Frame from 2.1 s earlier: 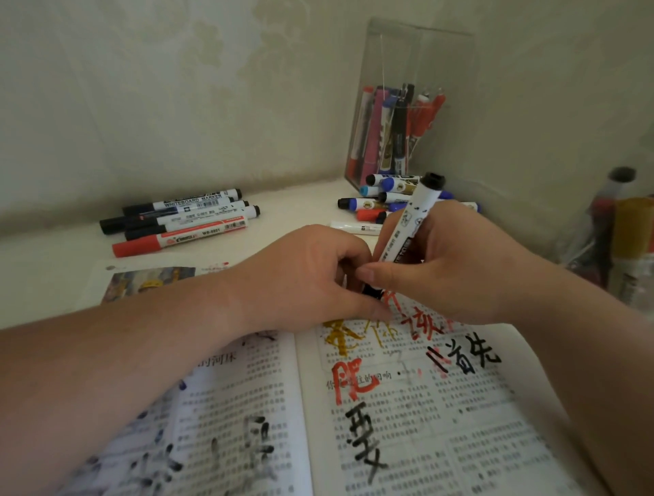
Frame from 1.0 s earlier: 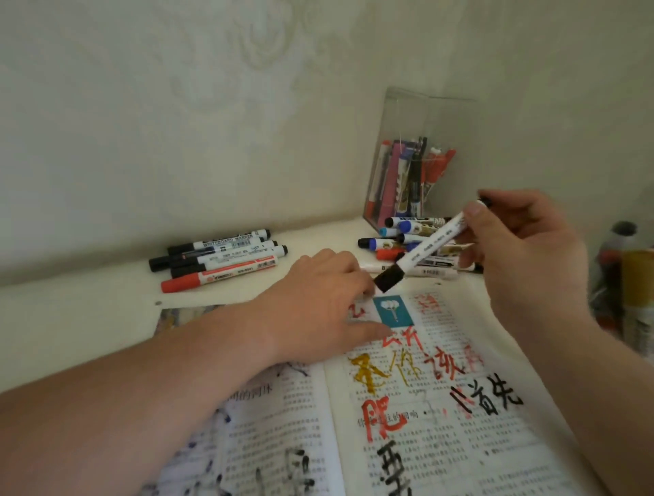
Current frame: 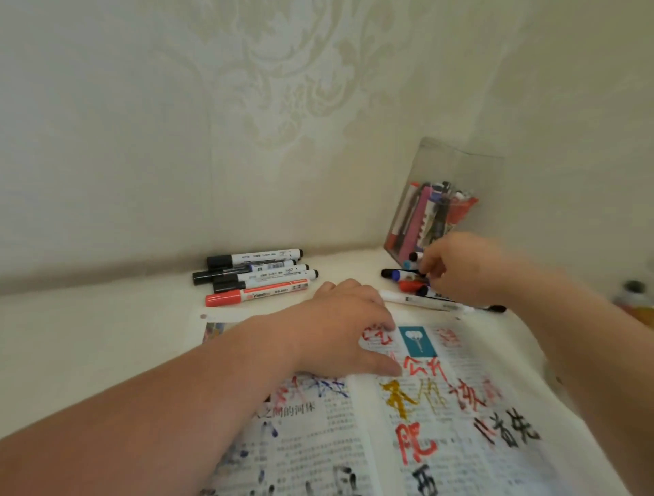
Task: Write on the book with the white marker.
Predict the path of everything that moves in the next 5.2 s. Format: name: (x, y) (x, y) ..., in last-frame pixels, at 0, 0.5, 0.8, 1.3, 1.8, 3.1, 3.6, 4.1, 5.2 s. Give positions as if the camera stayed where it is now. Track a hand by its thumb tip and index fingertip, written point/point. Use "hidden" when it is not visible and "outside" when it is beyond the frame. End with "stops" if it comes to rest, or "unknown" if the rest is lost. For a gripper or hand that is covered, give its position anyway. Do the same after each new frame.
all-white marker: (427, 302) (409, 299) (454, 251) (436, 297) (452, 312) (520, 336) (529, 358) (531, 363) (554, 354)
white marker cap: (391, 297) (398, 297) (406, 292) (422, 281) (442, 267) (420, 332) (461, 388) (462, 391) (456, 352)
left hand: (405, 364)/(400, 323) (411, 367)/(402, 327) (422, 334)/(407, 289) (419, 326)/(418, 315) (416, 319)/(435, 258) (423, 334)/(443, 313) (465, 396)/(461, 372) (453, 394)/(467, 374) (456, 354)/(459, 348)
right hand: (436, 278)/(421, 277) (423, 306)/(418, 299) (451, 252)/(457, 249) (443, 285)/(418, 297) (450, 280)/(437, 309) (491, 335)/(474, 357) (491, 404)/(500, 402) (500, 408)/(503, 405) (516, 370)/(513, 363)

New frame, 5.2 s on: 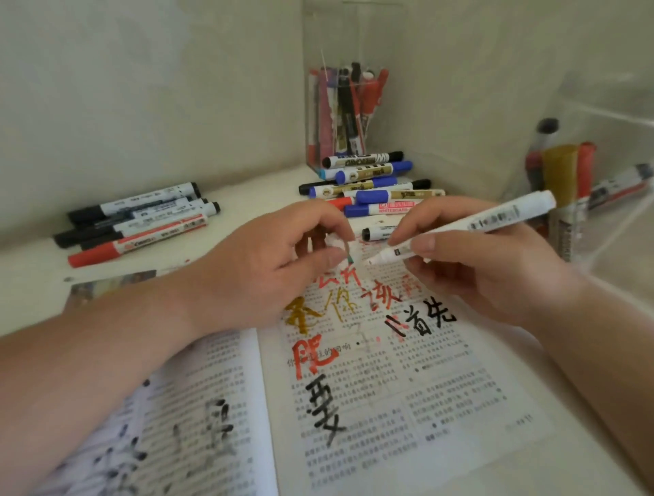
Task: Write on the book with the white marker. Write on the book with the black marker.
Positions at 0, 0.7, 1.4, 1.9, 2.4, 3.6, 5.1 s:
all-white marker: (460, 227) (428, 219) (346, 207) (381, 201) outside hidden hidden
white marker cap: (338, 248) (346, 261) (342, 265) (367, 254) (639, 39) hidden hidden
black whiteboard marker: (386, 233) (386, 233) (386, 233) (386, 233) (386, 233) (367, 173) (405, 222)
black marker cap: (458, 221) (458, 221) (458, 221) (458, 221) (458, 221) hidden (286, 228)
left hand: (350, 252)/(354, 245) (358, 275)/(365, 231) (359, 286)/(369, 201) (385, 274)/(377, 247) (355, 268)/(344, 267) (335, 238)/(324, 235) (317, 223)/(328, 212)
right hand: (408, 251)/(401, 244) (397, 245)/(385, 236) (327, 249)/(324, 252) (370, 206)/(393, 114) outside (372, 188)/(373, 185) (387, 238)/(372, 229)

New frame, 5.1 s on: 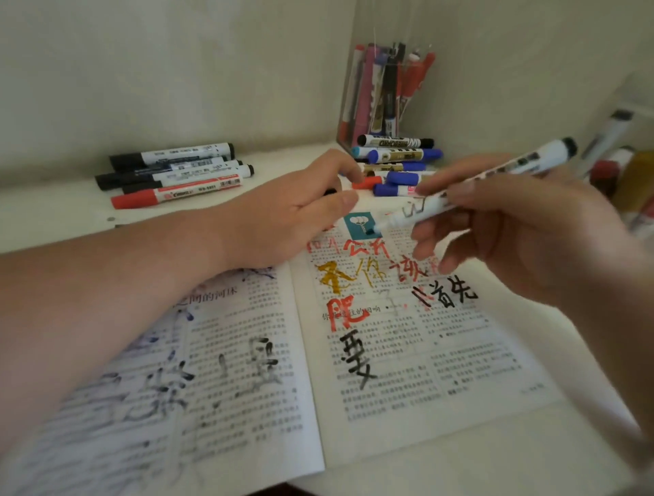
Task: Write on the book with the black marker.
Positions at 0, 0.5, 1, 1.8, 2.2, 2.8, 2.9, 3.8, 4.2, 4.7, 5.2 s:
black whiteboard marker: (475, 187) (473, 261) (467, 269) (476, 259) (476, 257) (478, 258) (478, 250) (395, 160) (384, 168) (385, 168) (442, 98)
black marker cap: (331, 193) (360, 227) (355, 243) (366, 243) (366, 241) (372, 245) (372, 245) (364, 235) (363, 240) (360, 232) (408, 187)
left hand: (364, 191)/(372, 183) (379, 242)/(385, 229) (375, 257)/(389, 245) (380, 249)/(385, 237) (370, 256)/(385, 234) (377, 259)/(397, 215) (379, 262)/(396, 218) (371, 241)/(394, 151) (373, 234)/(386, 153) (371, 228)/(382, 161) (399, 245)/(386, 201)
right hand: (438, 208)/(426, 198) (406, 307)/(400, 298) (399, 323)/(399, 322) (407, 307)/(410, 308) (415, 315)/(416, 313) (417, 318)/(421, 318) (423, 309)/(425, 306) (355, 193)/(362, 204) (348, 208)/(352, 212) (378, 152)/(405, 114) (422, 95)/(432, 17)

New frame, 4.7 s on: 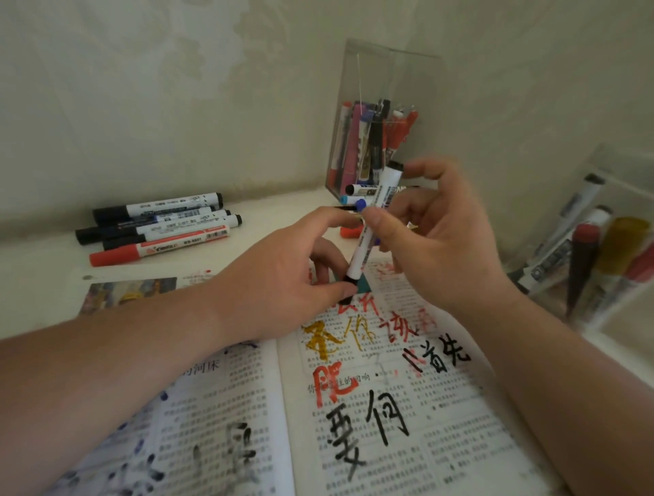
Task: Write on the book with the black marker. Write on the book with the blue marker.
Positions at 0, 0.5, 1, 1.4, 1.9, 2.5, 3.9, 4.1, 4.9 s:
black whiteboard marker: (371, 231) (407, 188) outside (574, 229) stops
black marker cap: (347, 290) (395, 254) hidden hidden hidden hidden (524, 296) hidden hidden
blue marker with gold label: (416, 230) (416, 230) (416, 230) (416, 230) (400, 227) (376, 203) (364, 259) (374, 255) (396, 234)
blue marker cap: (391, 229) (391, 229) (391, 229) (391, 229) (389, 226) (354, 192) (347, 257) (340, 246) (339, 253)
open book: (282, 378) (282, 378) (282, 378) (283, 380) (280, 363) stops
left hand: (359, 287)/(368, 222) (387, 310)/(374, 259) (367, 301)/(351, 270) (361, 380)/(338, 278) (335, 431)/(346, 276) (387, 316)/(339, 262) (359, 242)/(344, 261) (348, 225)/(343, 243) (351, 257)/(348, 225)
right hand: (365, 212)/(390, 176) (405, 167)/(411, 99) outside (579, 77)/(563, 96) (407, 230)/(395, 224) (367, 207)/(352, 185) (352, 267)/(363, 285) (357, 265)/(349, 229) (412, 248)/(379, 202)

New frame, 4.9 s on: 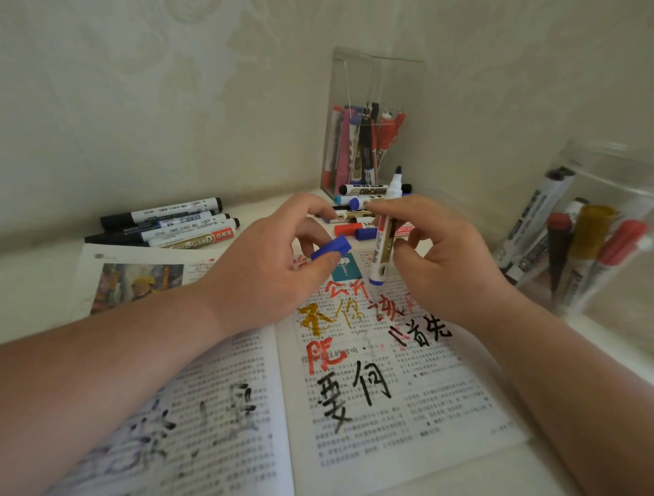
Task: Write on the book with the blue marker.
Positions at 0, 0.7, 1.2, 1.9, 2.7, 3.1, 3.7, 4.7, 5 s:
blue marker with gold label: (385, 229) (474, 229) (467, 282) (470, 292) (480, 303) (468, 319) (470, 321) (484, 305) (476, 319)
blue marker cap: (331, 248) (337, 268) (340, 290) (359, 292) (356, 288) (350, 308) (350, 301) (356, 299) (341, 300)
left hand: (343, 252)/(339, 222) (350, 277)/(348, 259) (348, 294)/(367, 277) (360, 290)/(366, 273) (361, 294)/(350, 278) (352, 314)/(382, 286) (359, 311)/(373, 291) (356, 299)/(373, 273) (355, 306)/(357, 294)
right hand: (401, 242)/(367, 200) (413, 257)/(428, 254) (411, 318)/(417, 310) (418, 324)/(420, 315) (421, 330)/(434, 329) (413, 340)/(420, 341) (418, 350)/(426, 355) (425, 336)/(437, 344) (424, 351)/(432, 350)

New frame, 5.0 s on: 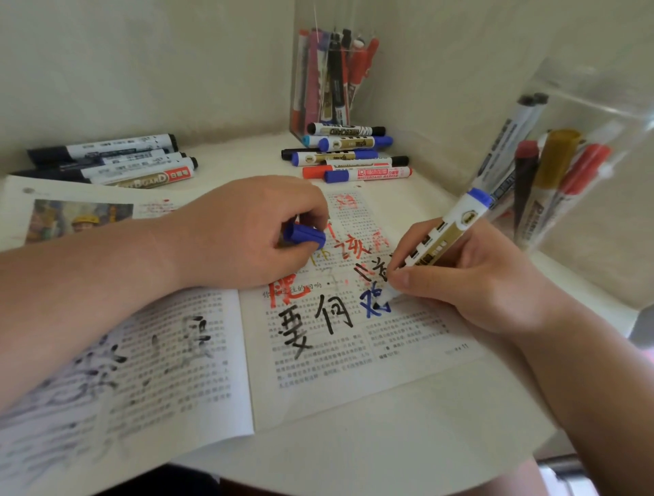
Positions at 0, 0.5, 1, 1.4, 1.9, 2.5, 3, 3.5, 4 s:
blue marker with gold label: (437, 242) (464, 210) (409, 102) (375, 129) (338, 173) (332, 176) (323, 169) (334, 158) outside
blue marker cap: (305, 234) (311, 208) (294, 161) (311, 181) (313, 221) (309, 228) (305, 225) (332, 202) (618, 35)
left hand: (319, 242)/(322, 230) (328, 215)/(340, 212) (298, 180)/(282, 150) (318, 197)/(303, 146) (315, 228)/(325, 154) (319, 220)/(319, 144) (322, 214)/(311, 162) (346, 233)/(343, 153) (317, 208)/(311, 222)
right hand: (386, 280)/(394, 278) (397, 240)/(406, 243) (366, 121)/(383, 129) (332, 154)/(330, 154) (307, 177)/(304, 176) (299, 187)/(292, 179) (303, 160)/(340, 102) (320, 136)/(328, 63) outside

